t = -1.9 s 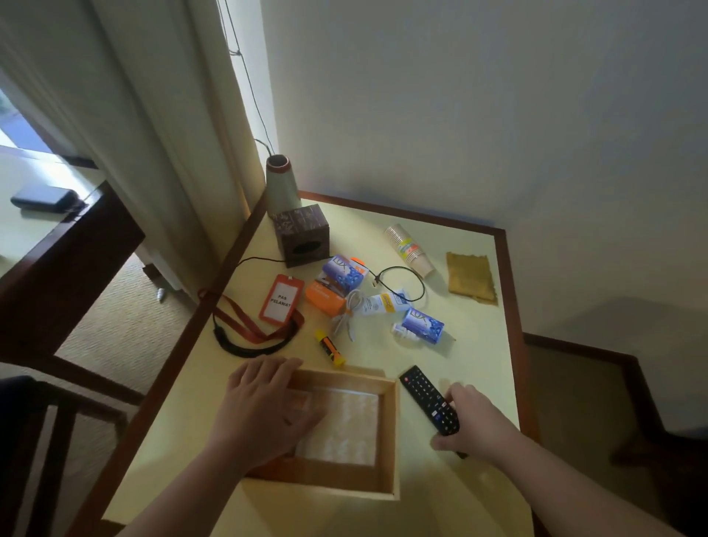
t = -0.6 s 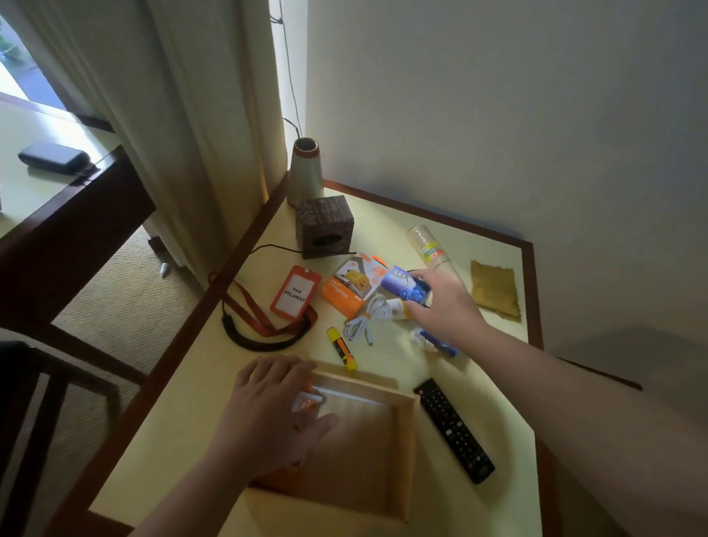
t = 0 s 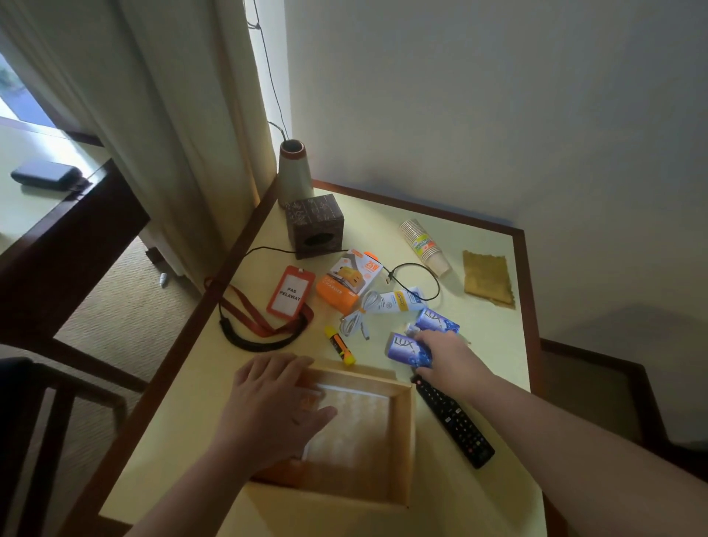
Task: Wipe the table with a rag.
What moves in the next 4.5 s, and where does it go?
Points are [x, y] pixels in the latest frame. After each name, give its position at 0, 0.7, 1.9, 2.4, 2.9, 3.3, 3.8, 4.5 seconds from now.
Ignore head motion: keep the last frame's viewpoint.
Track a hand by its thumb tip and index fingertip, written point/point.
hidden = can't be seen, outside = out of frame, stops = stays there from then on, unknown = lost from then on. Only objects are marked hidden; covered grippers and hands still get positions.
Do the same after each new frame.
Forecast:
orange and white charger box: [350, 280] [334, 276] [329, 290] [347, 437] [341, 448] [343, 448] [343, 438] [337, 444]
left hand: [335, 409]/[312, 361] [332, 405]/[314, 362] [333, 408]/[311, 360] [277, 385]/[281, 360] [278, 424]/[261, 372] [277, 426]/[257, 374] [282, 427]/[257, 372] [298, 398]/[284, 351]
right hand: [416, 369]/[411, 341] [324, 302]/[344, 255] [330, 325]/[325, 259] [353, 493]/[331, 389] [338, 511]/[325, 419] [310, 503]/[313, 451] [305, 482]/[323, 450] [430, 377]/[428, 344]

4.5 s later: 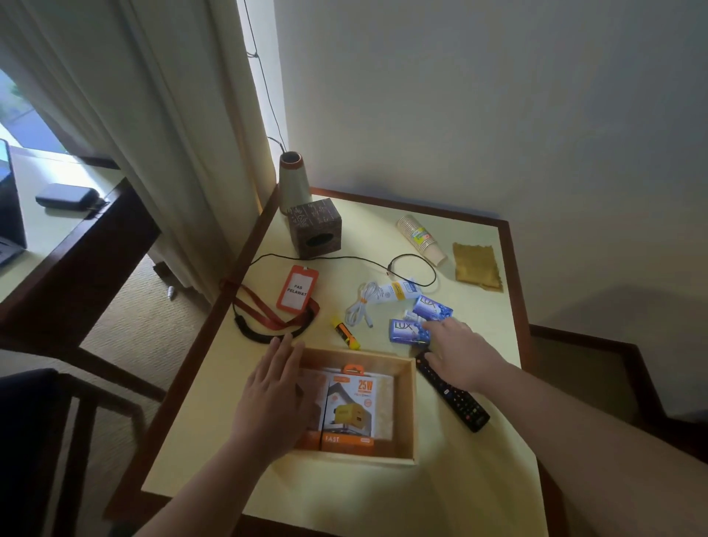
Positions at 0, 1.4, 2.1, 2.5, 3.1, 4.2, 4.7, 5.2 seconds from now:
white tube with yellow band: [393, 291] [380, 297] [391, 346] [390, 414] [383, 411] stops
right hand: [427, 353]/[424, 324] [403, 301]/[389, 294] [425, 360]/[378, 339] [406, 426]/[376, 421] [407, 436]/[382, 417] [427, 345]/[413, 320] [416, 330]/[412, 316] [404, 316]/[406, 310]

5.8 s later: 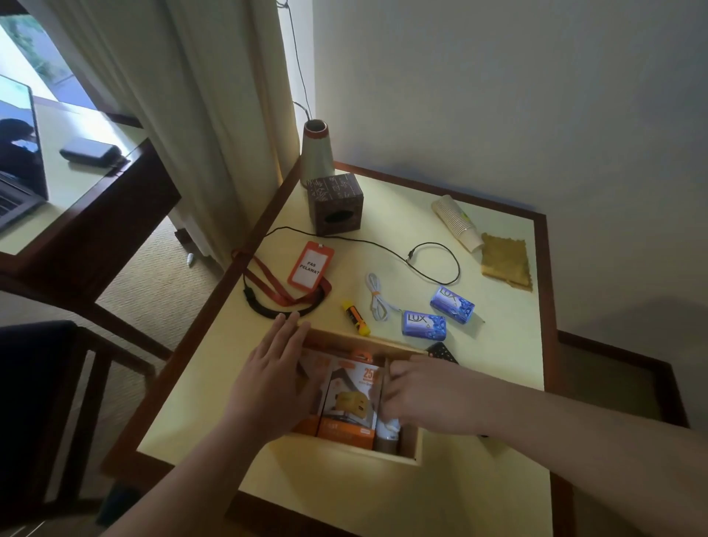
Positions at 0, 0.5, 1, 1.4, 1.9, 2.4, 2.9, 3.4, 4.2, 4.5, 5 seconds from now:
small white dropper bottle: [410, 363] [397, 435] stops
yellow glue stick: [355, 318] [355, 318] [351, 310] [371, 298] [401, 383] [400, 393] stops
left hand: [324, 365]/[304, 315] [323, 365]/[303, 314] [324, 363]/[305, 312] [322, 364]/[303, 313] [319, 363]/[302, 315] [318, 358]/[303, 313] [318, 353]/[303, 309] [320, 355]/[304, 310] [310, 361]/[300, 319] [321, 367]/[302, 317] [319, 367]/[301, 317]
right hand: [403, 417]/[392, 422] [361, 313]/[358, 317] [355, 316]/[361, 315] [368, 303]/[377, 303] [400, 375]/[415, 385] [413, 388]/[402, 386] [407, 377]/[397, 375] [424, 358]/[414, 342] [434, 353]/[430, 333] [438, 344]/[425, 309] [425, 330]/[433, 313]

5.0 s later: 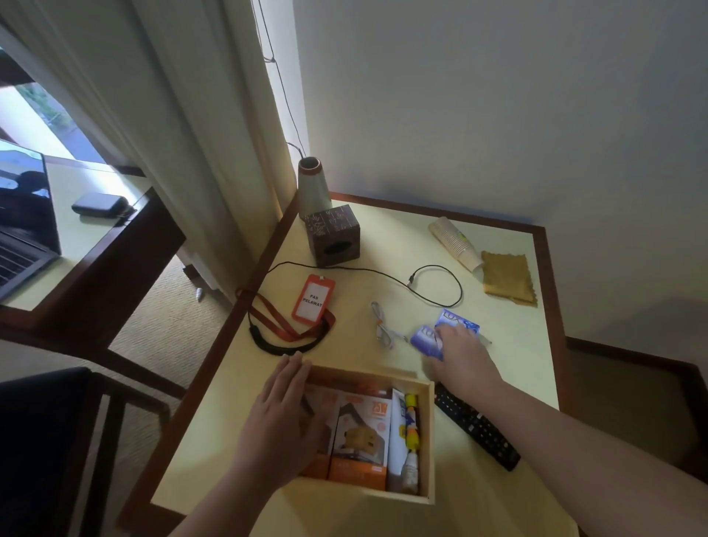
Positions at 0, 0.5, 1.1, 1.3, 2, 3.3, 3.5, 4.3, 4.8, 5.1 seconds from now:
blue Lux soap bar: [429, 342] [400, 414] [399, 413] [400, 418] [403, 413] stops
blue Lux soap bar: [458, 323] [458, 323] [458, 323] [458, 323] [446, 322] [366, 447] [369, 450] [384, 458] stops
left hand: [325, 406]/[305, 355] [323, 403]/[304, 357] [319, 403]/[304, 361] [320, 402]/[304, 360] [321, 406]/[305, 358] [320, 394]/[305, 355] [321, 396]/[307, 357] [372, 466]/[368, 441] [359, 407]/[349, 392] [341, 404]/[315, 350]
right hand: [430, 357]/[437, 339] [374, 421]/[406, 403] [417, 456]/[390, 410] [380, 411]/[391, 397] [447, 336]/[454, 315] [385, 483]/[377, 466] [393, 473]/[387, 450] [418, 386]/[398, 375] [407, 350]/[397, 359] [370, 334]/[367, 329]

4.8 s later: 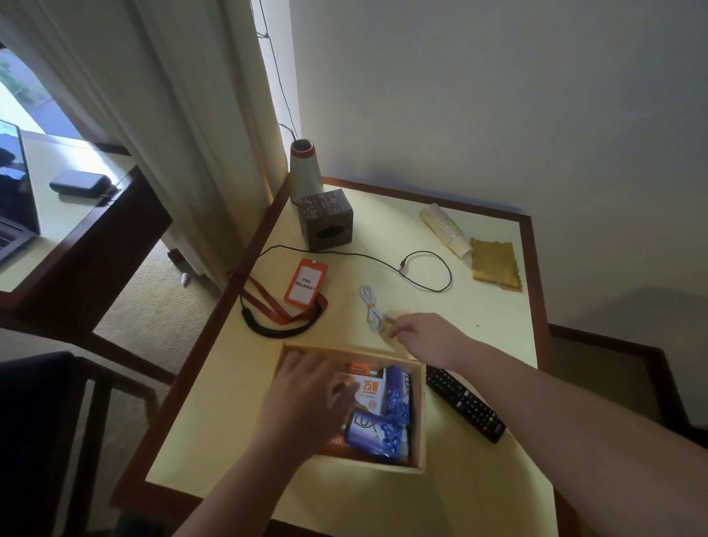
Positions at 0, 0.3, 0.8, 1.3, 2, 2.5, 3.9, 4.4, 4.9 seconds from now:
coiled white cable: [374, 309] [370, 301] [380, 299] [398, 388] [391, 417] [393, 404] stops
long black multi-head cable: [335, 252] [335, 252] [335, 252] [335, 252] [335, 252] [335, 252] [296, 284] [377, 199] [479, 125]
orange ID badge with red lanyard: [299, 290] [299, 290] [299, 290] [299, 290] [299, 290] [299, 290] [290, 277] [313, 292] [313, 292]
left hand: [354, 384]/[344, 371] [336, 382]/[310, 331] [334, 379]/[308, 329] [326, 376]/[309, 333] [326, 373]/[309, 327] [322, 357]/[312, 330] [281, 289]/[282, 291] [340, 172]/[348, 177] [405, 44]/[434, 10]
right hand: [399, 332]/[390, 340] [364, 316]/[360, 311] [370, 315]/[377, 321] [381, 418]/[390, 398] [403, 434]/[405, 427] [392, 358]/[381, 349] [346, 319]/[346, 307] [308, 252]/[305, 248] [469, 94]/[464, 130]

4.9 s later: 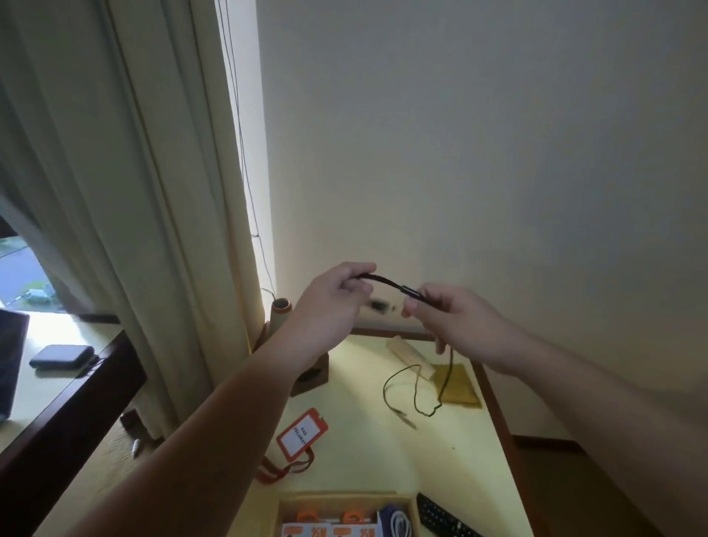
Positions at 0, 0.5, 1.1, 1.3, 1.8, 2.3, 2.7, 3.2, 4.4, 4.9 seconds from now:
long black multi-head cable: [415, 295] [471, 194] [511, 81] [533, 13] outside outside outside [500, 27] [528, 94] [555, 2]
left hand: [368, 279]/[380, 262] [495, 183]/[493, 195] outside/[598, 37] outside outside outside outside outside outside/[537, 75] outside/[573, 78]
right hand: [406, 300]/[407, 317] [522, 181]/[537, 208] outside/[615, 18] outside outside outside outside outside/[687, 21] outside/[666, 2] outside

